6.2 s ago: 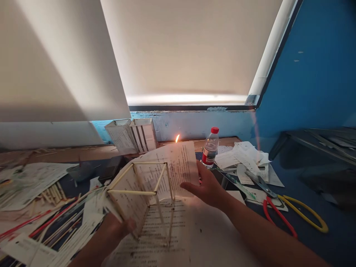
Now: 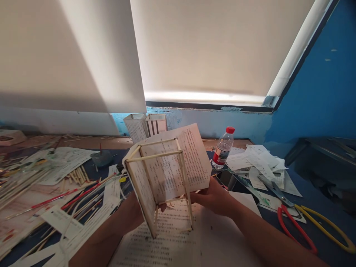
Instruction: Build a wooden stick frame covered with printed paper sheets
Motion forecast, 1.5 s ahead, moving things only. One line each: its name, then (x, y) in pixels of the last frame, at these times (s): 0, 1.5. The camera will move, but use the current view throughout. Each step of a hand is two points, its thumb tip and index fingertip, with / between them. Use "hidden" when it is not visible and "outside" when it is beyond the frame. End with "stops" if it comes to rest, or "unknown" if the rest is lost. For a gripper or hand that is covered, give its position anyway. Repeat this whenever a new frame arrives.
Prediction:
wooden stick frame with printed paper attached: (161, 177) (187, 169)
left hand: (149, 187)/(165, 192) (167, 183)/(172, 186)
right hand: (187, 199)/(184, 189) (188, 185)/(183, 184)

